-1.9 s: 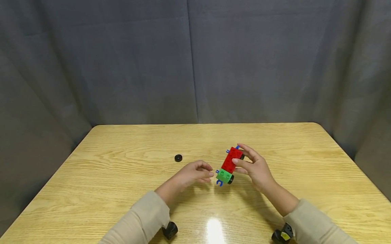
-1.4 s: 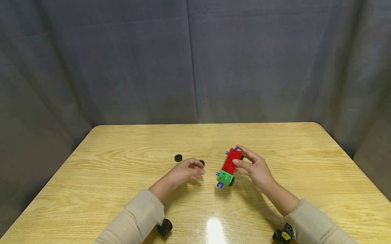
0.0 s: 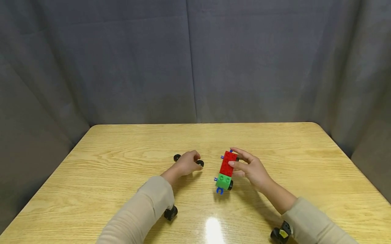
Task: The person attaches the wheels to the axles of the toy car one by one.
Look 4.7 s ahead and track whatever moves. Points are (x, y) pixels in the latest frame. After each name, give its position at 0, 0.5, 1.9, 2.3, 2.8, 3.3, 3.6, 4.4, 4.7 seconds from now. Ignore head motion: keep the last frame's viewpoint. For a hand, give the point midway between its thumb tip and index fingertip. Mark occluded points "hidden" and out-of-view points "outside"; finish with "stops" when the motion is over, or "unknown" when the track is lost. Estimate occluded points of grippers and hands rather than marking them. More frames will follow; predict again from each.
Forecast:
black toy wheel: (200, 163) (202, 165) (208, 155) (212, 157) (212, 156) (213, 157) (214, 157) (213, 159) (213, 161)
left hand: (202, 160) (205, 165) (210, 151) (213, 152) (213, 152) (214, 153) (215, 154) (214, 157) (214, 159)
right hand: (229, 153) (227, 152) (226, 151) (226, 153) (225, 154) (224, 155) (224, 156) (223, 159) (224, 162)

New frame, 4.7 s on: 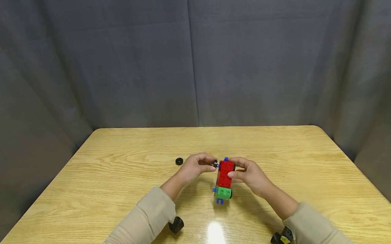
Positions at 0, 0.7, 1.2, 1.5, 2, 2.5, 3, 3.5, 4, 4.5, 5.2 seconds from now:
left hand: (216, 162) (215, 164) (214, 164) (215, 165) (215, 163) (216, 162) (216, 160) (211, 159) (199, 153) (189, 152) (182, 157)

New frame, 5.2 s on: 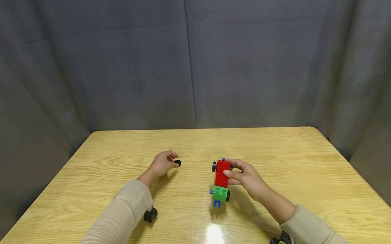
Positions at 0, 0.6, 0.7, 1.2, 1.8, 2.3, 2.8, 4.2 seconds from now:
red and green toy car: (222, 180) (224, 180) (224, 180) (226, 180) (229, 177) (231, 175) (230, 173) (227, 174)
black toy wheel: (214, 167) (216, 166) (217, 166) (219, 166) (222, 163) (225, 161) (226, 157) (222, 159)
black toy wheel: (177, 163) (177, 163) (177, 163) (179, 164) (182, 168) (189, 171) (196, 171) (210, 178)
left hand: (180, 159) (181, 160) (181, 160) (183, 163) (185, 167) (192, 169) (198, 170) (210, 176)
right hand: (223, 164) (225, 164) (225, 164) (227, 164) (231, 162) (232, 160) (234, 158) (231, 159)

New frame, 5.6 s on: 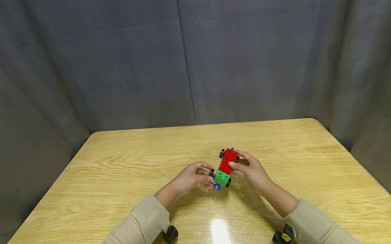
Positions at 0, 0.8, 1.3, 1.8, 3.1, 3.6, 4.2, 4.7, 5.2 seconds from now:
black toy wheel: (211, 173) (209, 172) (209, 171) (209, 171) (210, 172) (212, 176) (211, 172) (209, 165) (207, 166)
left hand: (213, 171) (211, 170) (211, 169) (211, 169) (211, 172) (213, 173) (212, 171) (212, 162) (212, 163)
right hand: (229, 155) (228, 160) (228, 162) (227, 162) (228, 162) (227, 163) (225, 162) (225, 157) (227, 160)

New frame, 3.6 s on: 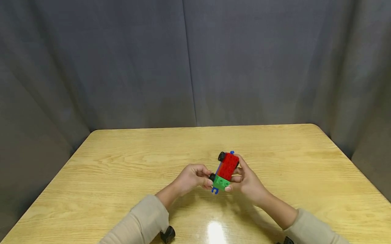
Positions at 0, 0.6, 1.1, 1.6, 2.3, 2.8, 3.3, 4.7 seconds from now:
red and green toy car: (226, 171) (225, 169) (223, 162) (223, 166) (221, 169) (219, 170) (217, 168) (217, 168)
black toy wheel: (222, 157) (221, 154) (222, 148) (222, 152) (224, 156) (226, 159) hidden hidden
black toy wheel: (212, 178) (211, 174) (209, 167) (208, 168) (207, 168) hidden hidden hidden
left hand: (213, 175) (212, 173) (212, 164) (212, 165) (210, 165) (208, 162) (204, 160) (205, 164)

